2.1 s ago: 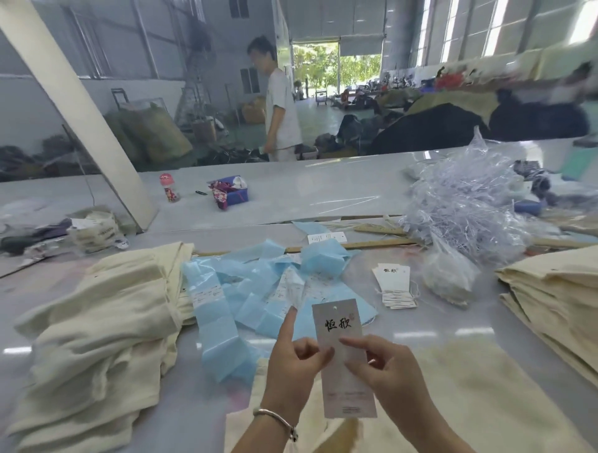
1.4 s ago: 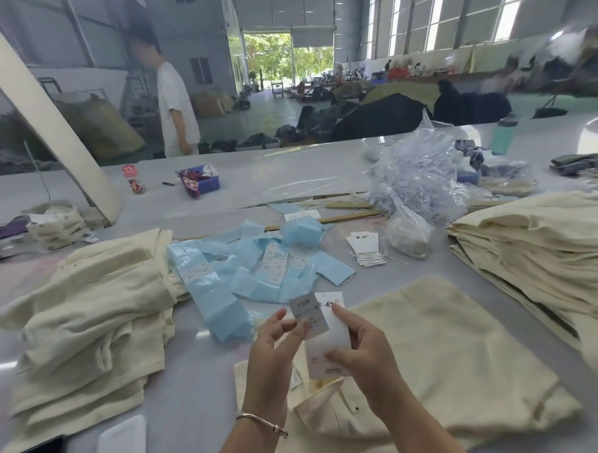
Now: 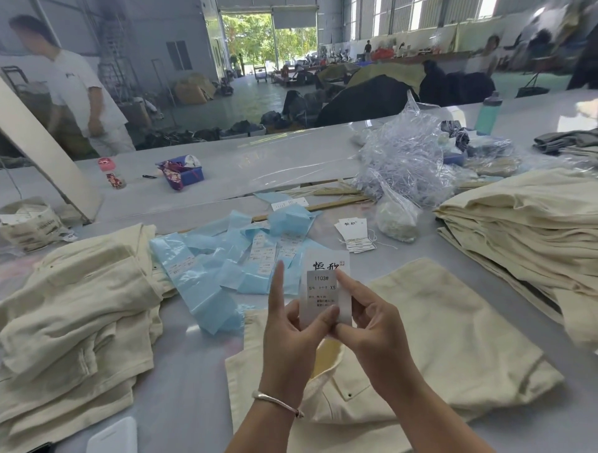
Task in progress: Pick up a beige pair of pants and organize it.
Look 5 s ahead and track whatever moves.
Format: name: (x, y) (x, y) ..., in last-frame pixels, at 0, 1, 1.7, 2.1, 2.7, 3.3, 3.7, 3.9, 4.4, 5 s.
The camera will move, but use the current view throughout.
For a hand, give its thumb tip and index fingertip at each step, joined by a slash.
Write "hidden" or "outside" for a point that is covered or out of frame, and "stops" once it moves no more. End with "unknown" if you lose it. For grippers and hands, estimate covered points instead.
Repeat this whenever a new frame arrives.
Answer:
white hang tag: (326, 290) (316, 315) (352, 304) (334, 291) (313, 303) (342, 295) (349, 318) (345, 336) (311, 356) (305, 368)
small printed sticker: (322, 291) (311, 311) (359, 288) (343, 272) (323, 277) (347, 275) (352, 304) (346, 324) (307, 355) (301, 368)
thin white tag string: hidden hidden hidden hidden hidden (368, 282) (363, 294) (359, 301) (348, 325) (308, 314)
left hand: (338, 308)/(289, 259) (312, 323)/(308, 321) (358, 263)/(350, 280) (346, 266)/(344, 262) (332, 269)/(321, 272) (345, 267)/(356, 267) (349, 293)/(363, 293) (343, 312)/(356, 311) (313, 336)/(315, 327) (299, 328)/(315, 317)
right hand: (330, 326)/(334, 273) (315, 290)/(323, 268) (392, 273)/(391, 269) (363, 259)/(360, 255) (333, 262)/(334, 264) (370, 288)/(372, 279) (355, 302)/(348, 306) (342, 323)/(335, 319) (346, 308)/(346, 313) (313, 316)/(312, 319)

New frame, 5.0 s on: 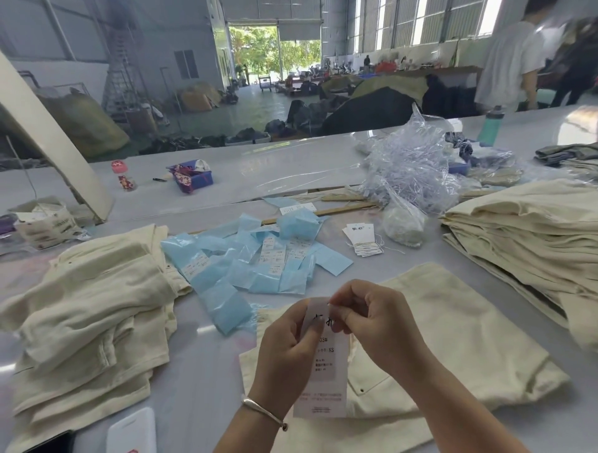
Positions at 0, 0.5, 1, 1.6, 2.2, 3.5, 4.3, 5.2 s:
white hang tag: (323, 360) (332, 358) (383, 361) (384, 352) (386, 345) (339, 344) (341, 333) (329, 356)
thin white tag string: (330, 305) (340, 305) (362, 299) (322, 326) (294, 345) (305, 329) (300, 347) (298, 340)
left hand: (322, 318)/(337, 308) (329, 305)/(340, 312) (357, 296)/(362, 301) (327, 333)/(331, 328) (288, 341)/(285, 335) (285, 317)/(287, 316) (294, 344)/(298, 345) (294, 343)/(297, 343)
right hand: (334, 308)/(334, 309) (343, 310)/(363, 302) (363, 304)/(362, 281) (379, 267)/(381, 269) (297, 342)/(296, 344) (346, 343)/(332, 321) (306, 361)/(306, 364) (299, 338)/(304, 340)

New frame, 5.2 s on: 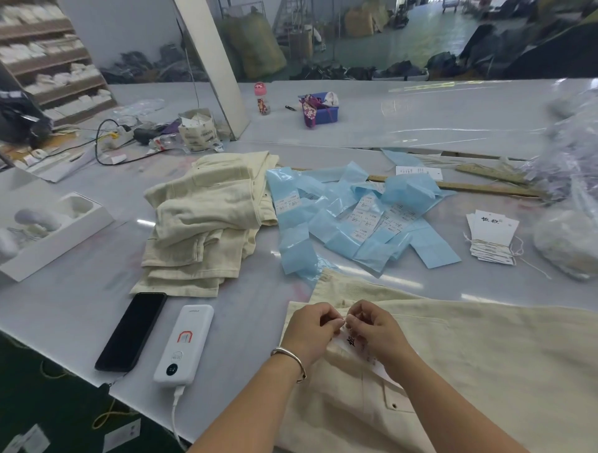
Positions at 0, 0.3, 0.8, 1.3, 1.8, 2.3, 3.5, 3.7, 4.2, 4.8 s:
beige pants: (448, 374) (448, 374) (448, 374) (448, 374) (448, 374) (448, 374) (448, 374) (448, 374) (477, 433) outside
white hang tag: (369, 357) (375, 360) (369, 354) (373, 359) (380, 359) (381, 360) (387, 352) (396, 356) (382, 377) (509, 371)
small printed sticker: hidden hidden hidden hidden hidden hidden (384, 352) (393, 355) (387, 377) (527, 372)
thin white tag string: (345, 320) (344, 320) (345, 321) (343, 320) (349, 319) (351, 315) hidden hidden hidden (422, 349)
left hand: (340, 320)/(342, 324) (341, 321)/(341, 326) (342, 316)/(341, 321) (337, 314)/(339, 320) (344, 317)/(343, 324) (348, 317)/(343, 320) (395, 325)/(381, 306) (406, 353)/(391, 305) (429, 350)/(411, 328) (579, 273)/outside
right hand: (347, 319)/(350, 324) (347, 322)/(349, 325) (347, 320)/(351, 325) (347, 322)/(350, 328) (352, 319)/(354, 324) (351, 316)/(353, 323) (418, 360)/(430, 345) (439, 404)/(497, 397) outside outside

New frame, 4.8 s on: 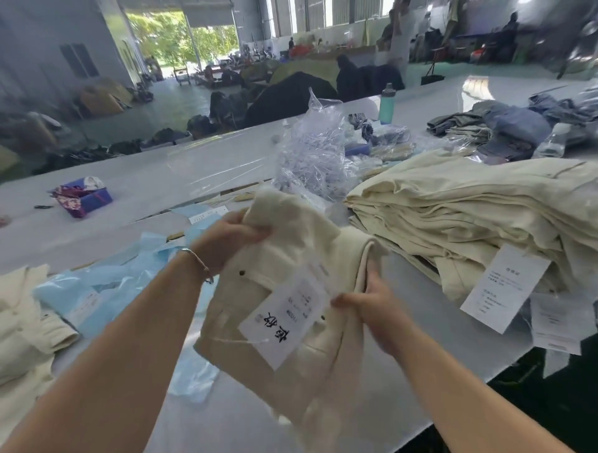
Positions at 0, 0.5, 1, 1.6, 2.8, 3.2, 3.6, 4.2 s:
beige pants: (290, 313) (521, 2) (503, 176) (511, 178) hidden hidden hidden (347, 202)
beige pants: (23, 313) hidden hidden hidden outside outside outside (96, 286)
white hang tag: (288, 313) (558, 142) hidden hidden hidden hidden hidden hidden
small printed sticker: (295, 306) (561, 140) hidden hidden hidden hidden hidden hidden
left hand: (273, 238)/(279, 222) outside (493, 183)/(480, 179) (434, 210)/(424, 195) outside outside outside outside/(7, 350)
right hand: (328, 300)/(354, 243) outside (522, 168)/(521, 172) (453, 170)/(451, 174) (4, 375)/(15, 374) outside outside (192, 228)/(176, 231)

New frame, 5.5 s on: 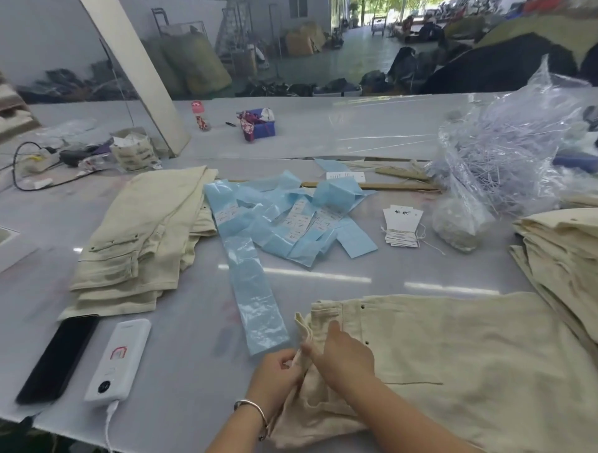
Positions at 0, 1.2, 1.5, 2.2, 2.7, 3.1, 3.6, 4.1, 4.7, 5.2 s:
beige pants: (430, 369) (466, 386) (467, 387) (458, 390) (464, 386) (467, 388) (464, 393) (465, 392) (448, 365) (448, 365)
blue sticker backing strip: (241, 266) (241, 266) (241, 266) (241, 266) (241, 266) (241, 266) (241, 266) (241, 266) (227, 249) (230, 246)
left hand: (309, 350)/(300, 374) (331, 357)/(332, 361) (331, 358)/(339, 334) (322, 342)/(330, 346) (322, 342)/(328, 334) (359, 324)/(347, 320) (329, 316)/(334, 322) (326, 329)/(331, 334) (271, 310)/(266, 287) (231, 254)/(212, 247)
right hand: (302, 337)/(332, 325) (385, 331)/(368, 331) (384, 321)/(373, 326) (315, 333)/(337, 343) (358, 335)/(360, 341) (361, 333)/(359, 336) (365, 336)/(362, 335) (363, 335)/(364, 337) (296, 281)/(293, 278) (233, 253)/(245, 251)

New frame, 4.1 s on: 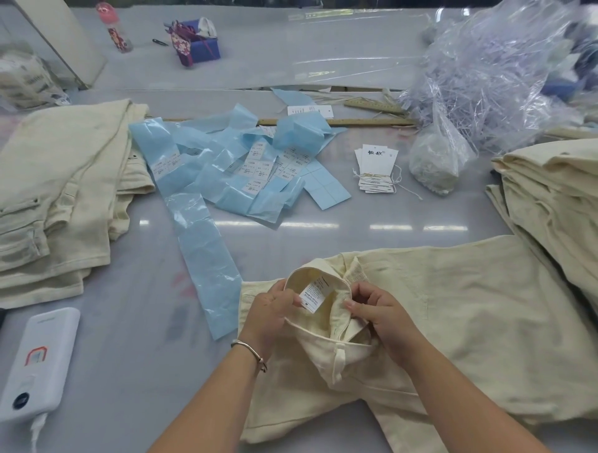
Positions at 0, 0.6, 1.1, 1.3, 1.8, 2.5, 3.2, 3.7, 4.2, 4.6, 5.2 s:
beige pants: (430, 327) (415, 305) (415, 305) (415, 305) (415, 305) (415, 305) (415, 305) (415, 305) (415, 305) (415, 305) hidden
blue sticker backing strip: (192, 224) (169, 211) (179, 208) (185, 205) (176, 184) (174, 177) (181, 212) (174, 205) (168, 192) stops
small printed sticker: hidden hidden hidden hidden (168, 150) (154, 135) (159, 185) (148, 181) (226, 198) (304, 203) (356, 154)
left hand: (299, 299)/(305, 302) (233, 280)/(224, 253) (177, 215)/(151, 208) (169, 188)/(153, 198) (163, 171)/(160, 179) (139, 152)/(142, 147) (142, 169)/(159, 180) (143, 178)/(141, 184) (183, 173)/(182, 172) (300, 200)/(293, 199) (352, 165)/(352, 157)
right hand: (342, 302)/(343, 305) (260, 246)/(256, 242) (178, 214)/(193, 210) (175, 213)/(167, 203) (174, 183)/(165, 184) (177, 191)/(197, 170) (162, 188)/(150, 175) (138, 184)/(133, 185) (244, 184)/(237, 185) (320, 181)/(316, 186) (360, 160)/(384, 157)

